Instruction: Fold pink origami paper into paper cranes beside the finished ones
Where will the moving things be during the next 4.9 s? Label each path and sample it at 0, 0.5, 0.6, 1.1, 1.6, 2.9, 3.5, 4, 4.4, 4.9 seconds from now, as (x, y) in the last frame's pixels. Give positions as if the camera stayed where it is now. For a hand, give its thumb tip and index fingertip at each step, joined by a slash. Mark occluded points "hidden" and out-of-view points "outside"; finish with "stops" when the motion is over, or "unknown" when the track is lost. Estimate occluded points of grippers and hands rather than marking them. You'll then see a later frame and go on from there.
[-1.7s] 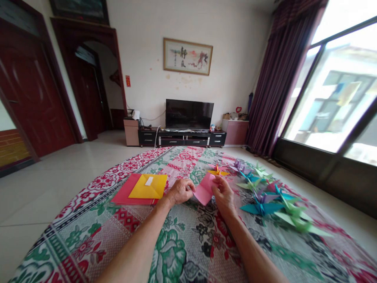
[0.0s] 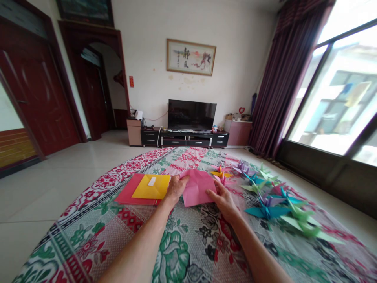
pink origami paper sheet: (198, 188) (199, 191) (199, 192) (200, 193) (201, 193) (197, 181) (202, 180) (199, 187) (201, 187) (202, 188)
left hand: (189, 176)/(190, 178) (192, 179)/(193, 182) (193, 180)/(194, 183) (194, 180)/(193, 185) (197, 183)/(199, 181) unknown
right hand: (208, 190)/(207, 178) (210, 187)/(203, 184) (210, 186)/(204, 185) (208, 188)/(204, 187) (207, 189)/(206, 185) (211, 188)/(211, 183) (208, 192)/(206, 181) (211, 198)/(204, 189) stops

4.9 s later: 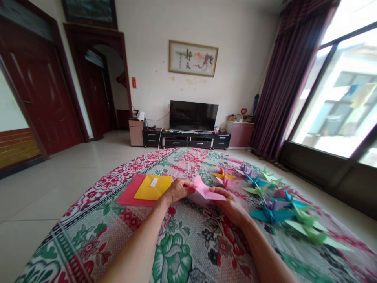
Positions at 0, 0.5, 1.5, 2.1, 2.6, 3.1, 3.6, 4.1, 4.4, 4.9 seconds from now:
left hand: (194, 190)/(198, 189) (195, 187)/(194, 191) (198, 183)/(195, 172) (196, 182)/(197, 186) (196, 182)/(196, 187) (196, 183)/(196, 188) (195, 182)/(195, 188) (192, 187)/(192, 192) (193, 188)/(192, 192) (194, 189)/(195, 189)
right hand: (212, 197)/(208, 190) (214, 192)/(211, 194) (217, 187)/(213, 183) (219, 186)/(214, 186) (219, 187)/(214, 189) (218, 187)/(215, 190) (219, 187)/(214, 190) (216, 192)/(214, 196) (216, 194)/(215, 197) (213, 194)/(208, 192)

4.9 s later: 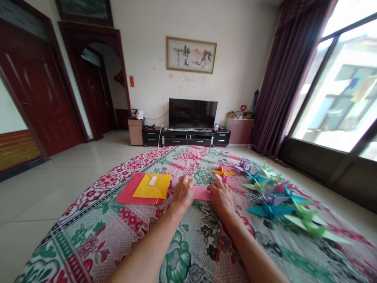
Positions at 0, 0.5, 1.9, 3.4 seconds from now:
left hand: (193, 186)/(194, 186) (196, 189)/(194, 193) (193, 196)/(193, 187) (187, 189)/(188, 192)
right hand: (212, 191)/(208, 189) (205, 195)/(206, 192) (205, 195)/(207, 191) (218, 191)/(218, 188)

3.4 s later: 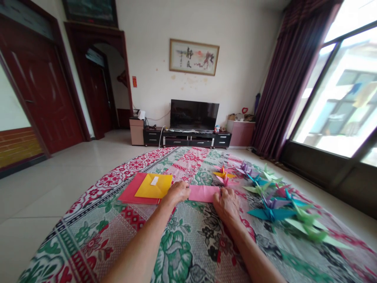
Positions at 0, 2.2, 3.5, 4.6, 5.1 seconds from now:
pink origami paper sheet: (203, 193) (212, 180) (206, 177) stops
left hand: (188, 190)/(190, 193) (195, 179)/(193, 176) (200, 180)/(199, 181) (202, 179)/(201, 181) (200, 179)/(198, 180)
right hand: (220, 193)/(220, 190) (229, 187)/(226, 185) (214, 184)/(211, 186) (216, 184)/(213, 185) (220, 183)/(225, 178)

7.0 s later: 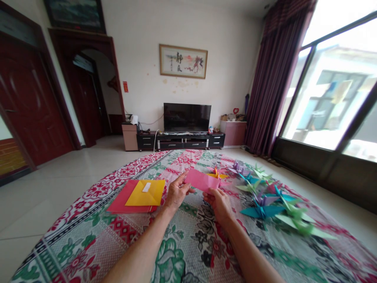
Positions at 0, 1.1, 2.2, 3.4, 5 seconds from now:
pink origami paper sheet: (201, 181) (200, 183) (198, 182) (198, 185) (197, 188)
left hand: (192, 183)/(189, 172) (195, 189)/(197, 187) (196, 187)/(197, 187) (195, 193)/(198, 190) (194, 196)/(197, 189)
right hand: (209, 188)/(209, 190) (208, 188)/(208, 190) (204, 189)/(204, 187) (201, 192)/(201, 189) (203, 192)/(199, 194)

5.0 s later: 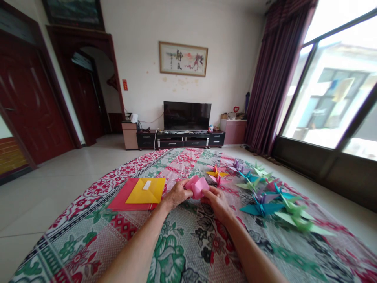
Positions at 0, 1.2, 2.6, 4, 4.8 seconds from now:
pink origami paper sheet: (197, 186) (202, 182) (202, 181) (194, 177) (200, 180)
left hand: (194, 193)/(197, 187) (196, 188)/(200, 181) (199, 188)/(201, 184) (191, 181)/(190, 183) (197, 187)/(198, 187)
right hand: (203, 190)/(199, 191) (205, 187)/(202, 187) (203, 186)/(202, 187) (202, 185)/(203, 185) (204, 185)/(201, 183)

